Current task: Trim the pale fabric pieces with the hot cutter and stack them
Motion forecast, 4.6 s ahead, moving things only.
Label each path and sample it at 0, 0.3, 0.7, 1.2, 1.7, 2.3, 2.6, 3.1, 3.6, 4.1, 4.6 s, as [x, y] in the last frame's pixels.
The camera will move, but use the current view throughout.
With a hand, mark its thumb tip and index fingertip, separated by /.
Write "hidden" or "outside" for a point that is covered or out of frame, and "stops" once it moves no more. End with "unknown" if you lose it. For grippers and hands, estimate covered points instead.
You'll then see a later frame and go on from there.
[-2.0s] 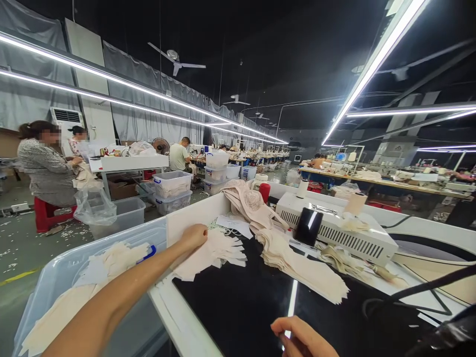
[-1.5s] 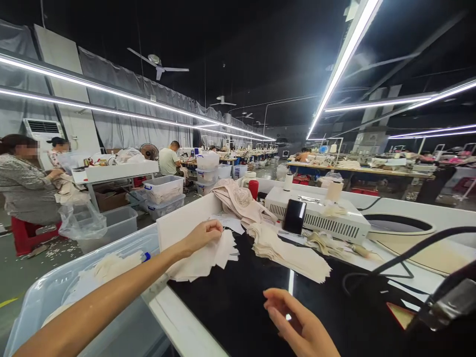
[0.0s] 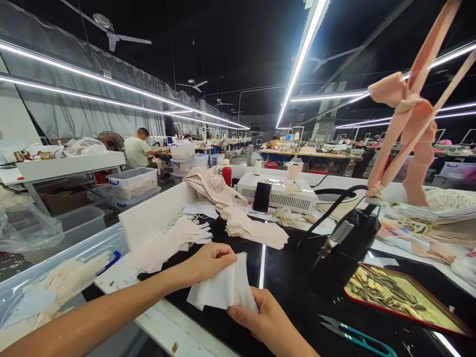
pale fabric piece: [223, 288] [224, 287] [245, 285] [244, 289] [236, 291] [225, 288] [232, 288] [223, 277] [226, 282] stops
black handheld hot cutter: [344, 250] [344, 250] [344, 250] [344, 250] [344, 250] [344, 250] [344, 250] [342, 249] [341, 247] [322, 264] [311, 266]
left hand: [241, 258]/[230, 268] [237, 257]/[232, 267] [246, 314]/[246, 307] [243, 310]/[247, 308] [205, 268]/[218, 270] [173, 265]/[184, 273] [203, 280]/[212, 286] [257, 330]/[253, 331] [256, 325]/[252, 341] [262, 333]/[267, 344] [264, 335]/[268, 348]
right hand: [226, 305]/[242, 316] [224, 305]/[243, 316] [271, 271]/[253, 261] [273, 285]/[251, 278] [276, 294]/[252, 283] [279, 296]/[252, 283] [298, 304]/[272, 290] unknown

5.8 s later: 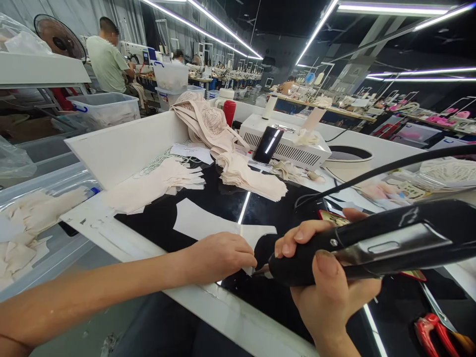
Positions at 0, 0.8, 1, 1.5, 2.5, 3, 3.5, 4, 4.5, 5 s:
black handheld hot cutter: [376, 248] [374, 248] [374, 249] [375, 250] [374, 251] [375, 248] [379, 243] [374, 243] [377, 241] [368, 240]
left hand: [242, 259]/[253, 271] [252, 266]/[249, 270] [254, 266]/[250, 270] [252, 265]/[249, 268] [250, 271]/[250, 273] [250, 269]/[249, 271] [249, 270]/[249, 273] [249, 270]/[249, 274] [249, 270]/[249, 273] [247, 265]/[255, 264]

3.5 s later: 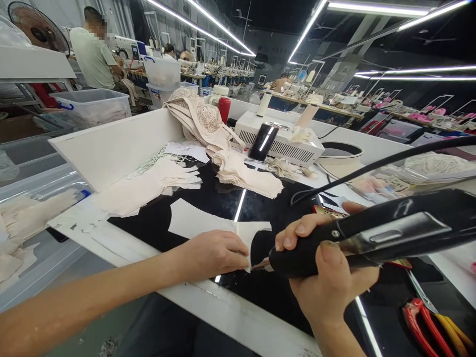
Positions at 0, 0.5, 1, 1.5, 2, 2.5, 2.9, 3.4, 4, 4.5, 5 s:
pale fabric piece: [211, 224] [210, 225] [211, 224] [210, 223] [208, 236] [200, 232] [200, 236] stops
black handheld hot cutter: [372, 236] [370, 236] [374, 234] [368, 234] [427, 240] [399, 223] [402, 219] [387, 217] [383, 217] [395, 218] [386, 217]
left hand: [248, 268]/[248, 271] [248, 268]/[248, 271] [248, 268]/[248, 271] [246, 263]/[254, 262] [244, 293]/[245, 294] [262, 260]/[262, 268] [268, 257]/[260, 267] [271, 253]/[263, 263] [268, 255]/[261, 263] [270, 257]/[263, 265] [272, 258]/[266, 265]
right hand: [318, 233]/[347, 206] [313, 234]/[343, 209] [315, 230]/[344, 206] [307, 233]/[334, 208] [358, 230]/[387, 206] [341, 217]/[370, 200] [333, 215]/[365, 216] [324, 213]/[355, 215] [326, 212]/[356, 218] [332, 213]/[360, 216] [328, 214]/[353, 214]

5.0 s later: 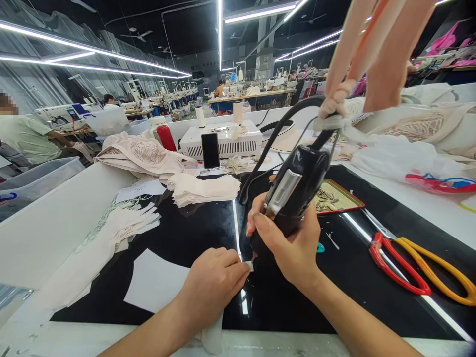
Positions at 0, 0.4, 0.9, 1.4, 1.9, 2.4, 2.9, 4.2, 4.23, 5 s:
pale fabric piece: [170, 283] [170, 283] [167, 281] [171, 280] [179, 282] stops
black handheld hot cutter: [290, 193] [300, 201] [301, 201] [306, 202] [297, 212] [278, 202] [274, 203] [277, 215] [279, 215] [290, 215]
left hand: [247, 267]/[248, 275] [248, 268]/[249, 274] [240, 268]/[241, 275] [228, 267]/[231, 277] [224, 270]/[234, 282] [228, 273]/[234, 285] [226, 274]/[236, 285] [226, 273]/[235, 284] [226, 274]/[235, 284] [220, 277]/[234, 278]
right hand: [250, 211]/[271, 200] [253, 219]/[279, 203] [253, 219]/[280, 199] [263, 221]/[283, 190] [261, 219]/[286, 189] [249, 211]/[270, 178] [246, 210]/[267, 179] [248, 221]/[269, 188] [250, 221]/[271, 187] [257, 221]/[279, 190]

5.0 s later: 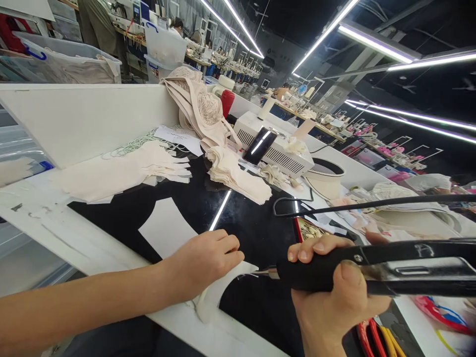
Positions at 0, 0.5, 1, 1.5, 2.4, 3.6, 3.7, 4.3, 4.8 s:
pale fabric piece: [181, 238] [188, 239] [194, 234] [197, 237] [199, 237] [201, 239] [201, 239] [201, 239] [211, 251]
black handheld hot cutter: [383, 268] [410, 295] [428, 311] [434, 298] [376, 256] [373, 263] [372, 261] [355, 247] [363, 242]
left hand: [217, 257]/[231, 265] [206, 272]/[221, 285] [223, 299]/[230, 273] [228, 339]/[241, 283] [232, 343]/[243, 284] [224, 333]/[235, 285] [224, 334]/[235, 285] [223, 334]/[236, 285] [205, 260]/[222, 265]
right hand: [337, 250]/[367, 235] [343, 272]/[375, 253] [339, 284]/[373, 264] [351, 271]/[377, 256] [321, 238]/[349, 224] [322, 248]/[353, 231] [317, 245]/[350, 227] [304, 231]/[336, 218] [309, 229]/[336, 217]

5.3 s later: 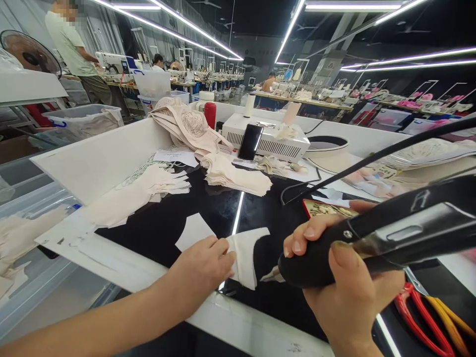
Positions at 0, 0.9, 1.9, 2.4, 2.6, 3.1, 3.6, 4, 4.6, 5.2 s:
pale fabric piece: [232, 252] [220, 262] [213, 259] [213, 258] [214, 259] [214, 258] [214, 278] [218, 291] [214, 282] [218, 282]
black handheld hot cutter: [387, 238] [386, 247] [375, 252] [363, 233] [358, 232] [350, 222] [348, 232] [365, 236] [389, 238] [390, 237]
left hand: [226, 263]/[227, 265] [257, 293]/[258, 303] [254, 285]/[259, 280] [255, 284]/[260, 280] [256, 286]/[261, 281] [258, 287]/[259, 282] [264, 316]/[266, 288] [236, 248]/[254, 258] [232, 244]/[244, 251] [219, 251]/[246, 262]
right hand: [329, 232]/[353, 205] [323, 241]/[355, 218] [330, 245]/[362, 218] [316, 222]/[351, 206] [313, 225]/[348, 207] [310, 216]/[339, 198] [306, 225]/[339, 204] [310, 232]/[340, 209] [309, 236]/[340, 214] [306, 234]/[335, 220]

